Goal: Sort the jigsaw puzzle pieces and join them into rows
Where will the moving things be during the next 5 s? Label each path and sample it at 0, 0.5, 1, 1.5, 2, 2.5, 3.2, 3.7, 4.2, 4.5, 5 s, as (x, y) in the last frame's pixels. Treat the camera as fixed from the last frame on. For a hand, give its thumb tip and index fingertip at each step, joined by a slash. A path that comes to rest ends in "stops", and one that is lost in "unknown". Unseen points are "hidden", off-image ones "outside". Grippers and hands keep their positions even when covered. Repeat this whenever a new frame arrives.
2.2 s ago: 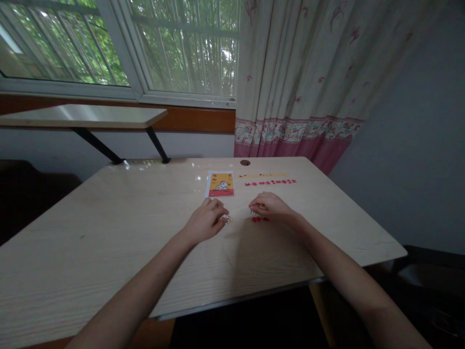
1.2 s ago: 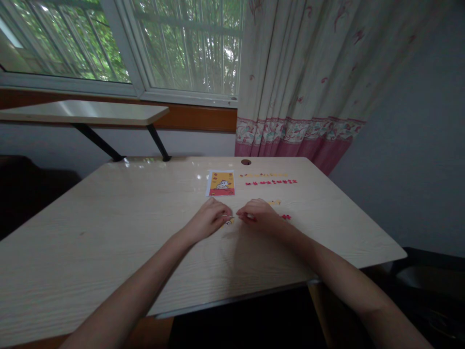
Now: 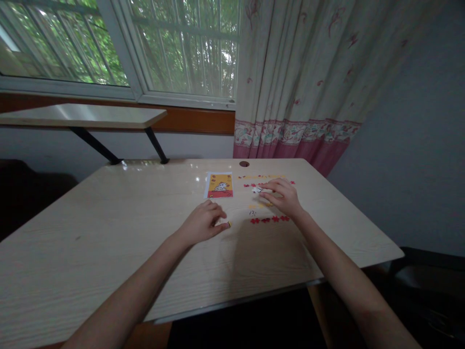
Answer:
white puzzle piece with black markings: (257, 191) (256, 200) (261, 211) stops
white and yellow puzzle piece: (225, 224) (225, 224) (225, 224) (225, 224) (229, 223) (229, 223) (231, 214) (254, 198) (265, 196) (271, 206) (271, 211)
right hand: (262, 194)/(260, 188) (261, 204)/(260, 198) (266, 213)/(264, 211) (261, 209)/(259, 208) (234, 228)/(232, 223) (231, 226)/(233, 224) (233, 219)/(232, 213) (259, 202)/(259, 197) (271, 200)/(271, 194) (275, 209)/(275, 206) (276, 213)/(275, 210)

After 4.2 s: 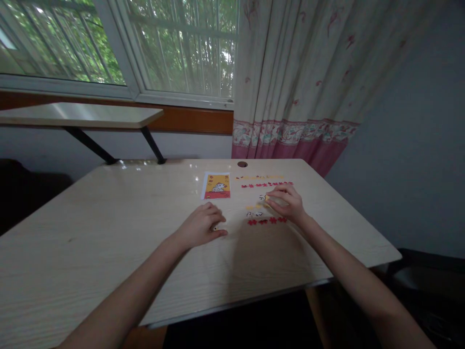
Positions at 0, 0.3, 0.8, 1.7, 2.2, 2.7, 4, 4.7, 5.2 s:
white and yellow puzzle piece: (262, 198) (268, 208) (269, 213) hidden hidden (269, 213) stops
yellow puzzle piece with red spot: hidden hidden hidden (221, 216) (224, 219) (255, 191) (243, 180) stops
left hand: (227, 233)/(226, 223) (227, 231)/(226, 224) (228, 227)/(226, 225) (221, 208)/(221, 215) (224, 210)/(224, 217) (213, 209)/(213, 211) stops
right hand: (269, 201)/(268, 196) (273, 211)/(272, 207) (274, 215)/(273, 212) (226, 219)/(224, 210) (228, 222)/(227, 215) (258, 192)/(257, 184) (245, 180)/(244, 180) (241, 180)/(239, 180) (244, 176)/(239, 177)

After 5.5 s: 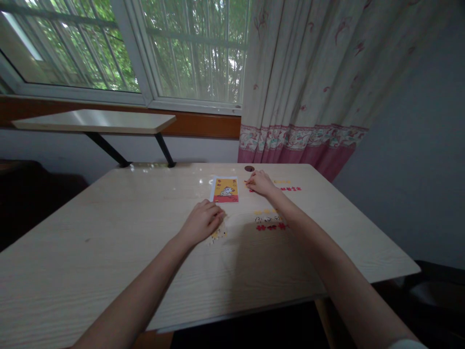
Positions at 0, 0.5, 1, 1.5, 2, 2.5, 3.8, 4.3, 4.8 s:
plain yellow puzzle piece: hidden hidden hidden hidden hidden hidden (265, 198) (263, 200) (261, 184)
left hand: (223, 215)/(222, 217) (224, 215)/(223, 217) (223, 215)/(223, 217) (220, 213)/(219, 215) (226, 239)/(222, 229) (228, 228)/(228, 230) (217, 216)/(220, 215) stops
right hand: (247, 185)/(247, 184) (247, 186)/(251, 185) (276, 177)/(276, 178) (292, 187)/(291, 187) (272, 200)/(269, 201) (258, 213)/(255, 213) (267, 200)/(266, 195) (267, 201)/(265, 196) (261, 188)/(263, 185)

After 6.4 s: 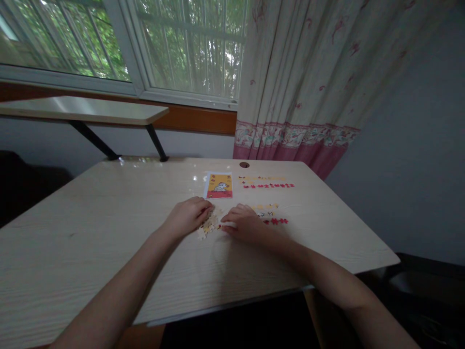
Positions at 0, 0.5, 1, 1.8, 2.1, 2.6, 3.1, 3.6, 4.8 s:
yellow puzzle piece with dark red stripes: (219, 227) (227, 229) (227, 213) (243, 192) (261, 182) stops
left hand: (210, 210)/(211, 211) (212, 211)/(213, 211) (223, 216)/(223, 219) (220, 211)/(222, 212) (217, 213)/(218, 214) (217, 213)/(218, 214) (217, 213)/(217, 214) (217, 213)/(217, 214) (199, 214)/(200, 208)
right hand: (223, 229)/(224, 226) (230, 231)/(232, 230) (230, 213)/(229, 212) (246, 198)/(245, 191) (262, 187)/(263, 181) (264, 186)/(263, 180) (263, 183)/(263, 181) (260, 185)/(260, 182) (223, 225)/(216, 212)

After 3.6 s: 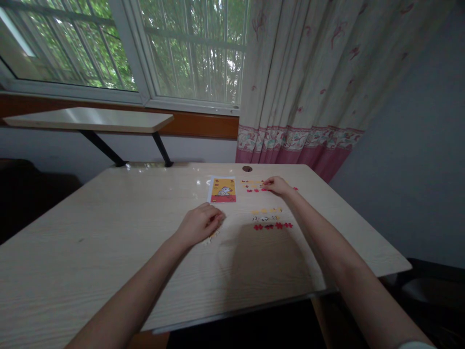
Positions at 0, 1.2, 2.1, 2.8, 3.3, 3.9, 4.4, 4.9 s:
plain yellow puzzle piece: hidden hidden (234, 225) (233, 218) (230, 215) (231, 217) (258, 191) (255, 195)
left hand: (221, 217)/(222, 219) (204, 219)/(205, 212) (216, 227)/(220, 220) (230, 221)/(229, 224) (227, 217)/(225, 222) (226, 217)/(225, 222) (211, 210)/(212, 212) (211, 211)/(212, 213)
right hand: (263, 188)/(263, 186) (227, 229)/(220, 217) (236, 228)/(237, 224) (235, 214)/(235, 218) (233, 217)/(231, 216) (233, 223)/(230, 214) (257, 196)/(256, 187) (257, 199)/(254, 191)

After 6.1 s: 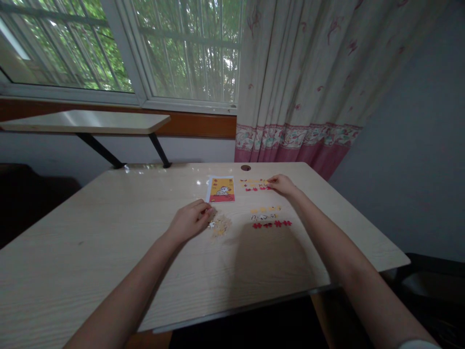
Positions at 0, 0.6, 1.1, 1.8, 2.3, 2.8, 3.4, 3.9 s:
red puzzle piece with white and black detail: hidden hidden hidden (224, 220) (227, 217) (226, 213) (256, 189) (251, 193)
left hand: (211, 212)/(212, 214) (211, 211)/(212, 213) (213, 213)/(212, 217) (218, 217)/(218, 220) (222, 218)/(223, 220) (221, 215)/(222, 218) (210, 212)/(214, 210) (209, 214)/(217, 210)
right hand: (268, 185)/(268, 183) (270, 185)/(267, 185) (245, 208)/(240, 206) (227, 228)/(226, 221) (228, 216)/(231, 216) (229, 221)/(229, 212) (260, 194)/(256, 186) (257, 198)/(254, 190)

